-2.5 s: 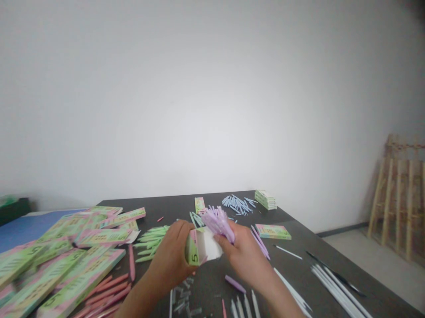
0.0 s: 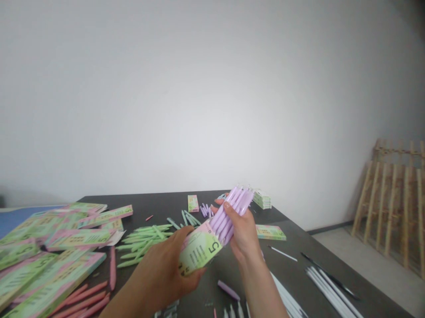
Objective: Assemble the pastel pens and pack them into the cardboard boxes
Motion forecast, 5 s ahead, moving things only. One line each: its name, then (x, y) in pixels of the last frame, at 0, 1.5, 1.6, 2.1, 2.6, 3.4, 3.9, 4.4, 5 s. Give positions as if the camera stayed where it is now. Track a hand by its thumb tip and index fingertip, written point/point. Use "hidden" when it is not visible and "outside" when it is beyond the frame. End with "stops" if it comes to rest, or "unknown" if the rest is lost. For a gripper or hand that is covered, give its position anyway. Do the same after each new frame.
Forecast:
green and pink cardboard pen box: (199, 248) (191, 233) (189, 229) (197, 242) (186, 234) (179, 255) (180, 258) (180, 260) (180, 263)
bunch of purple pens: (232, 215) (252, 214) (256, 214) (231, 217) (232, 228) (211, 241) (209, 239) (207, 241) (204, 242)
left hand: (197, 268)/(197, 235) (177, 223)/(173, 218) (172, 221)/(170, 216) (180, 226)/(176, 217) (173, 223)/(171, 216) (198, 269)/(195, 226) (188, 261)/(191, 215) (192, 266)/(192, 215) (192, 271)/(200, 230)
right hand: (226, 202)/(229, 195) (249, 197)/(253, 193) (258, 197)/(259, 192) (218, 205)/(214, 204) (210, 219)/(213, 228) (190, 239)/(195, 245) (190, 241)/(186, 228) (187, 246)/(188, 245) (186, 251)/(186, 242)

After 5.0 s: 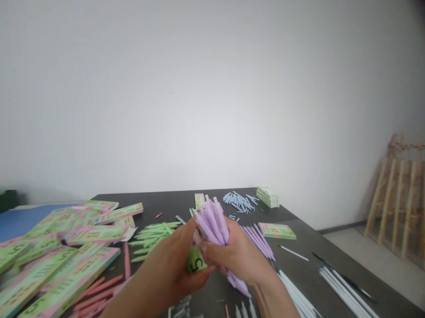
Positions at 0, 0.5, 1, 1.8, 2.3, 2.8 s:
green and pink cardboard pen box: (196, 259) (166, 257) (201, 244) (190, 256) (208, 246) (214, 247)
bunch of purple pens: (219, 238) (196, 241) (227, 221) (240, 222) (243, 219) (248, 216)
left hand: (207, 267)/(213, 226) (157, 210)/(163, 216) (186, 215)/(185, 216) (203, 267)/(206, 221) (206, 263)/(213, 229) (218, 261)/(222, 226)
right hand: (202, 247)/(201, 238) (176, 276)/(179, 250) (214, 237)/(215, 243) (231, 205)/(230, 200) (239, 199)/(244, 196) (237, 201)/(240, 198)

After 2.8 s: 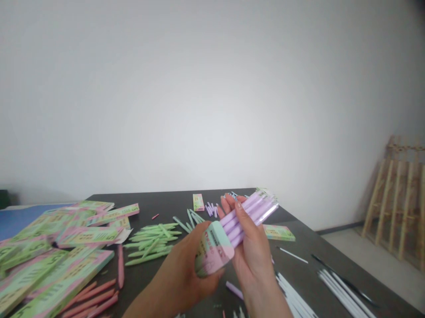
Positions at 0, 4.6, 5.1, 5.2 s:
green and pink cardboard pen box: (211, 251) hidden (201, 243) (197, 247)
bunch of purple pens: (247, 218) hidden (179, 267) (177, 258)
small handful of purple pens: hidden hidden (342, 267) (268, 246)
right hand: (236, 202)/(239, 199) (218, 284)/(209, 271) (284, 252)/(282, 257) (258, 253)/(254, 258)

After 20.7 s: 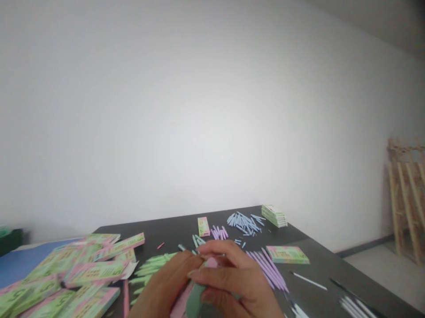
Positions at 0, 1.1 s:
green and pink cardboard pen box: (194, 292) (201, 305)
left hand: (197, 302)/(211, 265) (216, 310)/(220, 297)
right hand: (203, 296)/(190, 280) (196, 292)/(195, 297)

